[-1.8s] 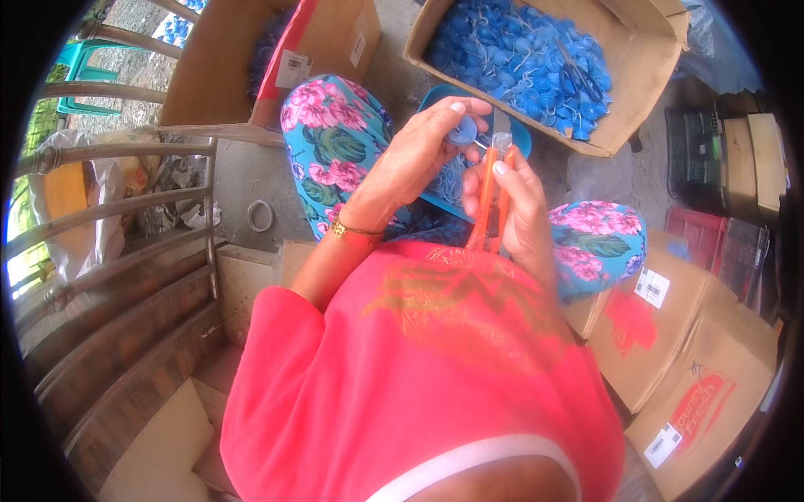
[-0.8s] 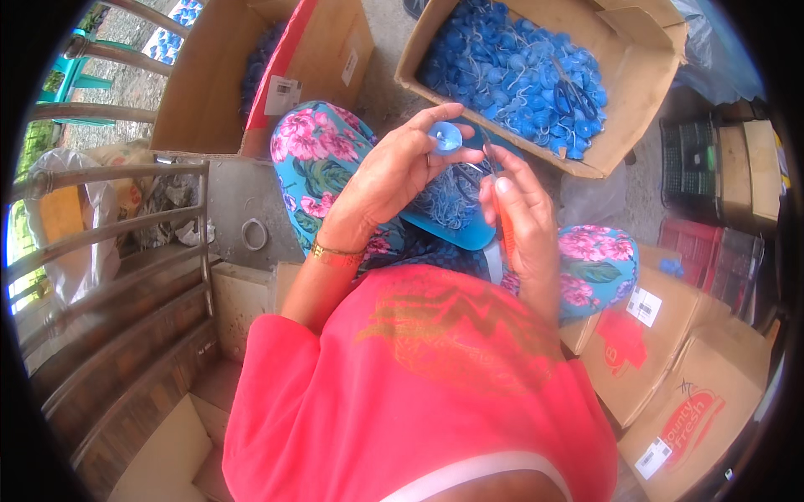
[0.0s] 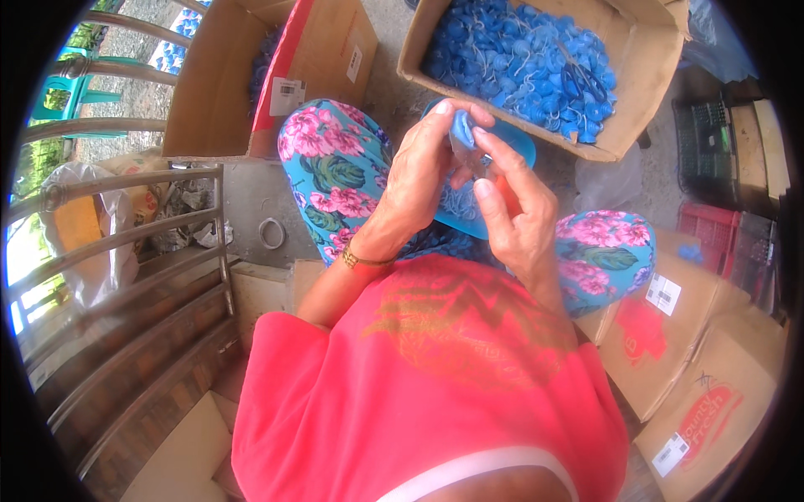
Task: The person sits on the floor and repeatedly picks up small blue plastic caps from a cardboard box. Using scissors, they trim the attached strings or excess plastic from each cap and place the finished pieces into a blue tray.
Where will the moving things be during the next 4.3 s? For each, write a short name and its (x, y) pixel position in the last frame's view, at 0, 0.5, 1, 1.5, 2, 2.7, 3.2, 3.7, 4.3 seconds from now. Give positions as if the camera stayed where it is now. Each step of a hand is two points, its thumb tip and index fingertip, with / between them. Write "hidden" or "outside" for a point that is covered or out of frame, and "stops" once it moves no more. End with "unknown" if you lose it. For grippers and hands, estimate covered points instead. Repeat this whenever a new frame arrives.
orange utility knife: (500, 191) (507, 185) hidden hidden hidden hidden hidden (525, 210) hidden
blue plastic cap: (462, 129) (465, 130) (458, 137) (465, 150) (476, 144) (488, 156) (492, 149) (486, 152) (479, 167)
left hand: (442, 103)/(487, 120) (438, 101)/(486, 121) (502, 157)/(476, 125) (506, 156)/(488, 132) (452, 116)/(494, 123) (461, 119)/(491, 151) (467, 119)/(493, 143) (460, 116)/(504, 146) (473, 130)/(480, 169)
right hand: (482, 183)/(482, 136) (476, 181)/(479, 135) (474, 177)/(472, 130) (477, 184)/(480, 131) (494, 185)/(500, 129) (485, 183)/(499, 138) (498, 168)/(499, 138) (525, 171)/(515, 127) (499, 167)/(498, 134)

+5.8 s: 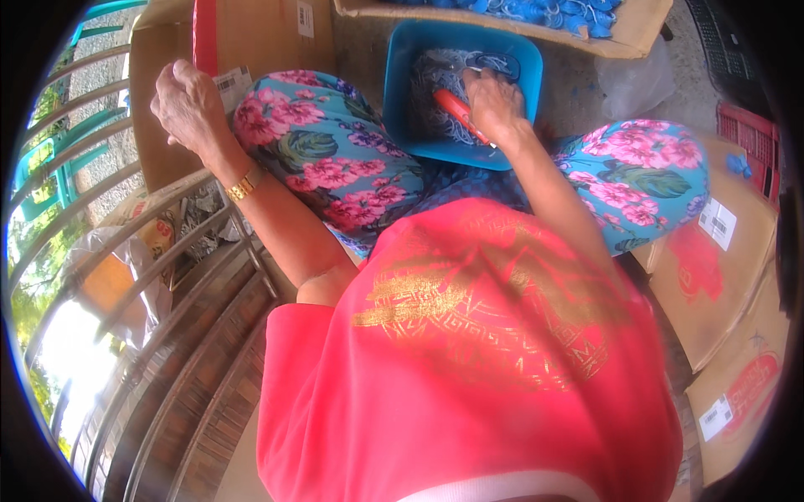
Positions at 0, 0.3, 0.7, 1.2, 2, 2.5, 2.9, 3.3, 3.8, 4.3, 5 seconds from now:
blue-handled scissors: (492, 65) (492, 65) hidden hidden (515, 123) (519, 140) (533, 139) (517, 139) (517, 138) (524, 135) (525, 142)
blue plastic cap: hidden hidden hidden hidden (456, 14) (420, 35) (431, 38) (443, 49) (451, 46) (462, 50) (450, 57)
left hand: (181, 64)/(170, 66) (193, 57)/(177, 57) outside outside (433, 2)/outside (367, 14)/outside (395, 20)/outside (440, 76)/(454, 18) (446, 71)/(455, 24) (458, 69)/(464, 28) (446, 76)/(457, 32)
right hand: (477, 96)/(472, 79) (476, 100)/(481, 91) (473, 89)/(473, 77) (467, 112)/(467, 81) (501, 151)/(519, 108) (501, 180)/(522, 123) (508, 172)/(525, 115) (497, 178)/(508, 127) (497, 174)/(504, 135) (494, 166)/(503, 135) (501, 173)/(501, 144)

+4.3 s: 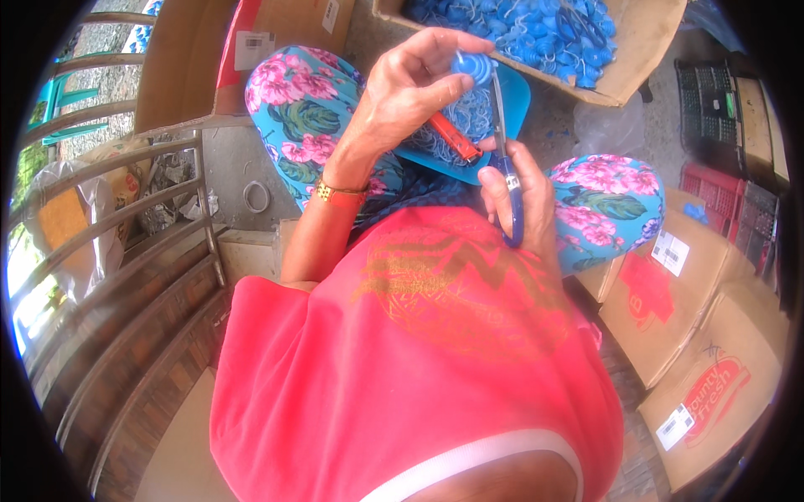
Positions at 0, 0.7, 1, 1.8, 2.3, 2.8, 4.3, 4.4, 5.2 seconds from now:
blue-handled scissors: (505, 151) (505, 155) (502, 157) (512, 161) (553, 150) (582, 162) (525, 164) (524, 162) (530, 160)
blue plastic cap: (472, 68) (462, 70) (465, 79) (462, 97) hidden hidden (495, 65) (495, 65) (474, 48)
left hand: (465, 82)/(479, 51) (455, 84)/(473, 52) (458, 98)/(476, 67) (447, 109)/(472, 83) (454, 72)/(454, 65) (471, 99)/(461, 93) (498, 86)/(501, 57) (498, 87)/(502, 60) (481, 66)/(483, 34)
right hand: (475, 172)/(485, 149) (480, 178)/(483, 155) (485, 180)/(481, 157) (489, 186)/(499, 154) (539, 166)/(532, 133) (552, 170)/(604, 134) (500, 179)/(530, 137) stops

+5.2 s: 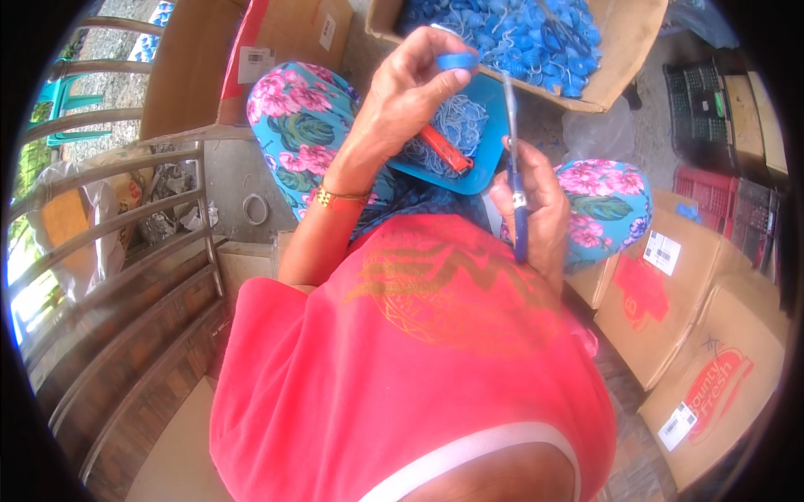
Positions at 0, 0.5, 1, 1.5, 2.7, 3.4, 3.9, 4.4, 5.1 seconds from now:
orange utility knife: (443, 148) (443, 148) (443, 148) (443, 148) (443, 148) (443, 148) (443, 155) (443, 161) (408, 114)
blue-handled scissors: (515, 167) (552, 119) (550, 109) (508, 191) (496, 143) (423, 166) (430, 163) stops
blue plastic cap: (457, 61) (500, 96) (480, 143) (444, 96) (447, 86) (408, 66) (406, 70) (394, 81) (428, 79)
left hand: (464, 78)/(465, 48) (488, 119)/(515, 73) (496, 155)/(507, 153) (437, 63)/(494, 72) (426, 80)/(461, 65) (384, 61)/(416, 49) (375, 59)/(417, 53) (370, 55)/(421, 63) (406, 62)/(439, 62)
right hand: (489, 184)/(514, 139) (513, 124)/(537, 84) (519, 113)/(530, 78) (499, 226)/(500, 169) (484, 161)/(509, 127) (421, 160)/(436, 154) (424, 141)/(422, 123) (435, 113)/(434, 96) (436, 114)/(447, 71)

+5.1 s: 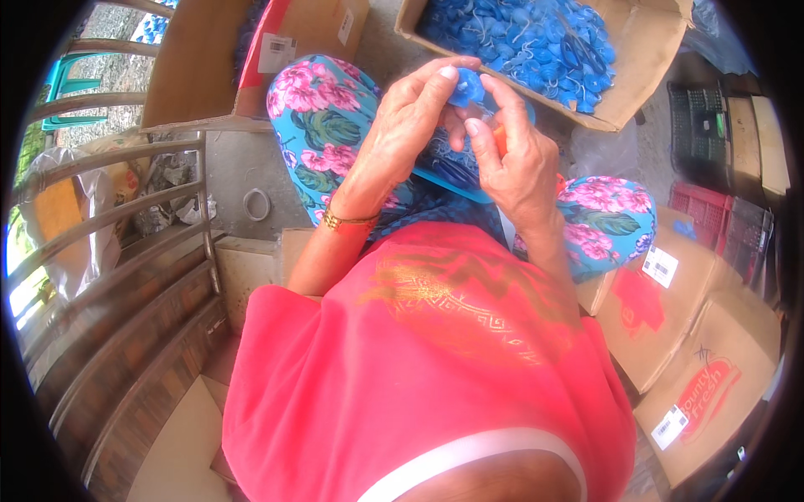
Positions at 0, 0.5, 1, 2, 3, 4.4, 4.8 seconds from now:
orange utility knife: (499, 136) (505, 139) (510, 140) (520, 143) (496, 196) (489, 131) (477, 136)
blue plastic cap: (466, 88) (474, 95) (479, 104) (490, 102) outside hidden hidden
blue plastic cap: hidden hidden hidden hidden hidden (538, 25) (483, 54)
left hand: (449, 69)/(477, 72) (466, 74)/(481, 84) (471, 80)/(484, 95) (485, 77)/(498, 98) outside (535, 3)/(548, 29) (491, 24)/(497, 39)
right hand: (470, 124)/(486, 83) (471, 130)/(490, 88) (493, 112)/(502, 92) (487, 125)/(507, 94) (468, 150)/(464, 138) (450, 174)/(466, 125) (468, 157)/(477, 122)

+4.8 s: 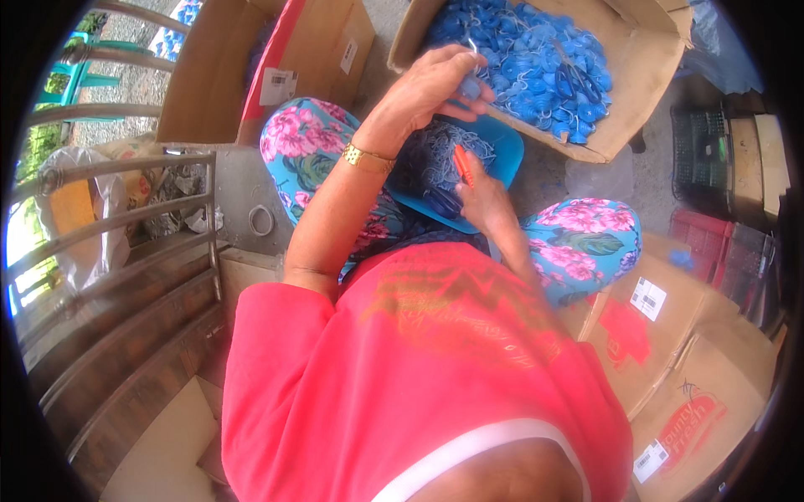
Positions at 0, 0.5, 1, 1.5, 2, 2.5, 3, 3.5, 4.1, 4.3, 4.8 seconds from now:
blue-handled scissors: (441, 201) (441, 201) (436, 199) (432, 197) (485, 194) (491, 193) (504, 196) (504, 187) (502, 188) (504, 187) (531, 196)
blue plastic cap: (470, 87) (455, 94) (438, 103) (421, 113) (428, 116) (444, 131) hidden hidden hidden hidden hidden
left hand: (477, 57)/(484, 72) (431, 88)/(443, 95) (416, 87)/(430, 99) (427, 84)/(453, 92) (435, 83)/(473, 95) (456, 101)/(490, 113) (425, 132)/(420, 107) (434, 46)/(430, 46) (444, 71)/(440, 66) (444, 69)/(445, 65) (494, 71)/(504, 84)
right hand: (460, 186)/(471, 151) (473, 162)/(479, 137) (429, 188)/(442, 182) (443, 205)/(447, 184) (474, 212)/(475, 186) (470, 202)/(477, 191) (488, 194)/(483, 196) (474, 192)/(476, 189) (467, 198)/(474, 193) (470, 194)/(474, 189) (509, 187)/(495, 184)

